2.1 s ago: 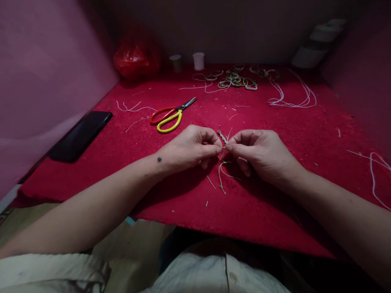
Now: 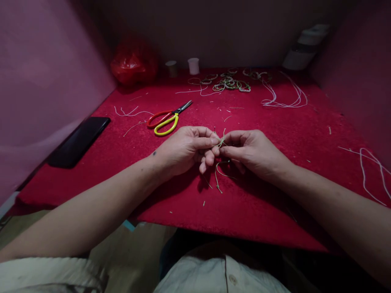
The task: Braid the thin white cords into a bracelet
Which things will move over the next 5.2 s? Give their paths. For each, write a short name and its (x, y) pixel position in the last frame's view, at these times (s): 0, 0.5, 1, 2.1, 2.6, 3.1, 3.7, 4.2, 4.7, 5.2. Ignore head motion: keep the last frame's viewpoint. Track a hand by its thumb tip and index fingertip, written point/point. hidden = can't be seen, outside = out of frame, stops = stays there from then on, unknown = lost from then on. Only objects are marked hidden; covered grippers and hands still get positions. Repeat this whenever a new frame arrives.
left hand: (218, 141)/(219, 143) (219, 143)/(219, 144) (222, 148)/(219, 149) (213, 145)/(211, 146) (212, 143)/(210, 145) (213, 145)/(211, 147) (214, 145)/(212, 147) stops
right hand: (219, 152)/(219, 154) (223, 149)/(227, 150) (222, 150)/(228, 151) (232, 138)/(233, 136) (234, 143)/(230, 137) (225, 147)/(220, 143) (221, 147)/(218, 152) (226, 135)/(228, 144) (226, 144)/(227, 149) (230, 147)/(230, 156)

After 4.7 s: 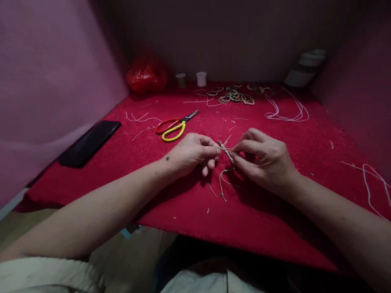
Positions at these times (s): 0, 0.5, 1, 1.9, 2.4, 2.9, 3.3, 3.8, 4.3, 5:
left hand: (221, 153)/(219, 156) (221, 153)/(220, 156) (222, 153)/(220, 155) (223, 158)/(225, 162) (222, 158)/(224, 161) (222, 159)/(224, 161) (224, 160)/(224, 163) (224, 161)/(225, 164) (226, 163)/(226, 166) (221, 157)/(223, 159)
right hand: (232, 152)/(233, 158) (236, 155)/(236, 165) (238, 158)/(238, 166) (229, 164)/(232, 169) (230, 165)/(230, 168) (230, 165)/(230, 171) (234, 167)/(237, 174) (234, 165)/(238, 173) (223, 164)/(231, 168) (232, 158)/(231, 163)

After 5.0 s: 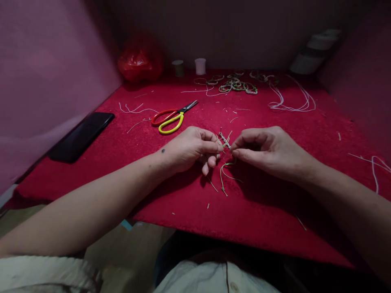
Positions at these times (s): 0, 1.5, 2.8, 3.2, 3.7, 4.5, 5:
left hand: (221, 150)/(223, 152) (227, 153)/(226, 156) (221, 143)/(221, 141) (225, 148)/(225, 147) (230, 153)/(228, 154) (223, 144)/(222, 143) (225, 144)/(223, 145)
right hand: (233, 151)/(232, 157) (232, 152)/(231, 158) (232, 141)/(237, 148) (231, 138)/(239, 139) (233, 141)/(238, 139) (235, 147)/(227, 143) (228, 141)/(232, 141)

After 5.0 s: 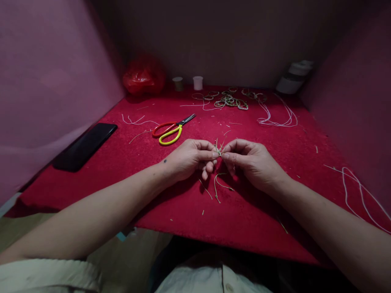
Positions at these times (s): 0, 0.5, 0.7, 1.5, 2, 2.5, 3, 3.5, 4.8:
left hand: (219, 156)/(217, 157) (219, 157)/(218, 158) (219, 157)/(217, 158) (221, 168)/(223, 169) (222, 167)/(222, 171) (221, 166)/(222, 167) (218, 157)/(218, 158) stops
right hand: (221, 154)/(224, 154) (234, 144)/(239, 144) (231, 146)/(236, 146) (223, 152)/(224, 156) (226, 145)/(228, 152) (238, 135)/(238, 139) (222, 161)/(219, 163) (228, 164)/(224, 172) (219, 160)/(222, 165)

